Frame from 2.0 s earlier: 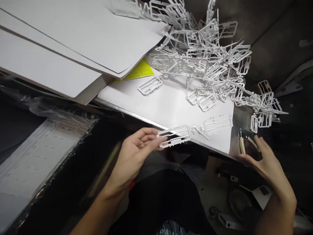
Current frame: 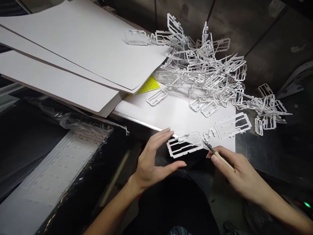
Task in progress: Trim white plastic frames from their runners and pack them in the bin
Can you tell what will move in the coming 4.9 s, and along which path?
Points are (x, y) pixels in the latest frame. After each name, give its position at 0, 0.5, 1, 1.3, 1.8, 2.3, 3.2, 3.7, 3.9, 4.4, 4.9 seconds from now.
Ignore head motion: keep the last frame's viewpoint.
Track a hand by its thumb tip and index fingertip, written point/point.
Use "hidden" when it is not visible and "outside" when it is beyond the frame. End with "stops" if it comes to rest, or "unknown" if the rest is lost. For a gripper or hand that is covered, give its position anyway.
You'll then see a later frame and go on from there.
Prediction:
beige-handled flush cutters: (218, 157) (215, 150) (213, 148) (231, 143) (256, 121) (234, 129) (248, 135) (244, 133) (246, 135) (248, 138) (250, 140)
white plastic frame: (185, 145) (187, 142) (185, 139) (172, 125) stops
white plastic frame: (233, 126) (231, 127) (218, 132) (218, 132) (216, 132) (199, 141) (174, 136) (178, 137) (178, 137) (182, 138) (190, 133)
left hand: (184, 163)/(171, 135) (183, 154)/(175, 134) (181, 149)/(174, 132) (173, 135)/(166, 119) (178, 145)/(180, 136) (187, 150)/(194, 145) (177, 146)/(169, 129) (181, 146)/(172, 131) (181, 146)/(173, 130) (185, 147)/(178, 130) (191, 141)/(187, 126)
right hand: (212, 154)/(213, 164) (212, 150)/(214, 162) (210, 149)/(213, 161) (213, 145)/(223, 146) (227, 123)/(236, 124) (235, 124)/(227, 129) (251, 138)/(244, 142) (247, 135)/(247, 152) (251, 138)/(250, 153) (254, 145)/(253, 160) (258, 145)/(256, 163)

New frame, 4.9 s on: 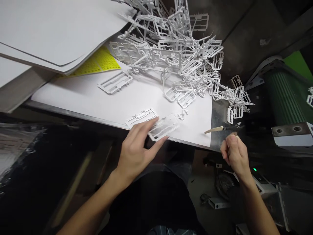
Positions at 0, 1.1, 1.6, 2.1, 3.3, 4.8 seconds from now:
beige-handled flush cutters: (224, 131) (200, 130) (211, 140) (212, 148) (228, 146) (210, 158)
white plastic frame: (164, 128) (177, 121) (177, 121) (177, 121) (178, 118) (195, 146)
left hand: (165, 138)/(160, 119) (190, 154)/(191, 146) (193, 150)/(191, 137) (201, 155)/(198, 163) (180, 125)/(175, 113) (194, 141)/(195, 137)
right hand: (231, 135)/(228, 151) (211, 132)/(205, 142) (223, 145)/(214, 160) (224, 151)/(219, 167) (229, 150)/(212, 146) (208, 163)/(197, 155)

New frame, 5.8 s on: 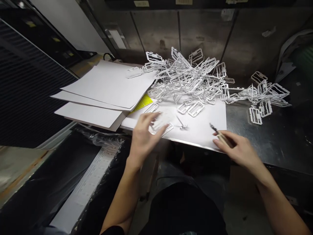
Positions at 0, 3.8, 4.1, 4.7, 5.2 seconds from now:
beige-handled flush cutters: (221, 136) (232, 131) stops
white plastic frame: hidden (177, 162) (184, 158) (192, 162) (192, 164)
white plastic frame: hidden (226, 173) (231, 171) (236, 174) (237, 180)
left hand: (167, 126)/(162, 114) (172, 146)/(163, 155) (174, 143)/(164, 152) (178, 149)/(170, 157) (180, 151)/(172, 160)

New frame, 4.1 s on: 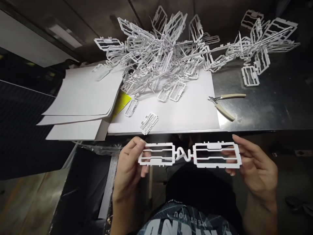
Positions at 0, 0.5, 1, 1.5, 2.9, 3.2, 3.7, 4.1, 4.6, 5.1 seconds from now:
beige-handled flush cutters: (224, 103) (224, 103) (224, 103) (224, 103) (224, 103) (224, 103) (224, 103) (224, 110) (202, 124) (223, 136)
white plastic frame: (156, 155) (167, 160) (171, 160) (168, 158) (166, 130) (162, 115) (156, 103) (170, 105) (141, 102) (143, 126)
white plastic frame: (217, 155) (220, 158) (223, 165) (221, 161) (217, 150) (189, 154) (150, 141) (153, 146) (158, 147) (199, 120)
left hand: (144, 141)/(142, 151) (143, 149)/(141, 157) (148, 149)/(145, 160) (152, 145)/(148, 156) (136, 157)/(133, 130) (166, 149)/(176, 136) (161, 142)/(151, 130) (159, 142)/(151, 128) (147, 132)/(163, 128) (118, 124)/(153, 129)
right hand: (240, 156)/(236, 138) (224, 164)/(230, 145) (220, 157)/(224, 156) (221, 150)/(225, 147) (211, 150)/(217, 149) (187, 146)/(195, 141) (212, 121)/(217, 103) (224, 119)/(225, 104) (180, 142)/(189, 132) (211, 129)/(207, 132)

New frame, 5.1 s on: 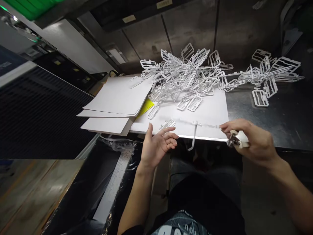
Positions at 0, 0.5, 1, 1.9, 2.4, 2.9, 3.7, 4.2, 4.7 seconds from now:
beige-handled flush cutters: (237, 140) (246, 151) (223, 143) (221, 140) (231, 130) (214, 110) (232, 138) (232, 141) (228, 144)
white plastic frame: (183, 121) (191, 139) (188, 133) (193, 134) (168, 127) stops
white plastic frame: (215, 127) (235, 120) (229, 107) (233, 113) (208, 111) (208, 115) (206, 157) (202, 158) (200, 157)
left hand: (155, 121)/(176, 130) (191, 150)/(188, 135) (187, 142)/(182, 124) (192, 144)/(188, 127) (173, 130)/(166, 121) (170, 131)/(166, 123) (187, 150)/(191, 140) (186, 154)/(189, 143) (192, 152)/(190, 145)
right hand: (227, 134)/(224, 135) (246, 135)/(240, 136) (218, 143)/(220, 149) (215, 138)/(223, 150) (219, 132)/(226, 135) (217, 114)/(216, 110) (214, 146)/(214, 147) (211, 152)/(213, 153) (209, 154)/(212, 149)

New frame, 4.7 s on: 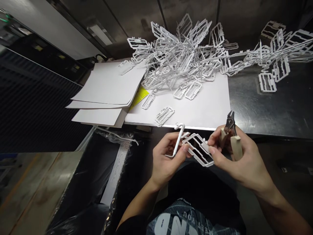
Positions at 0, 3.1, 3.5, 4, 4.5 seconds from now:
beige-handled flush cutters: (231, 134) hidden (309, 146) (293, 147) (305, 148)
pair of white plastic frames on a runner: hidden (251, 138) (205, 145) (213, 142) (216, 142)
left hand: (190, 145)/(188, 137) (220, 130)/(213, 137) (179, 135)/(182, 145) (174, 130)/(180, 138) (174, 144)/(176, 141)

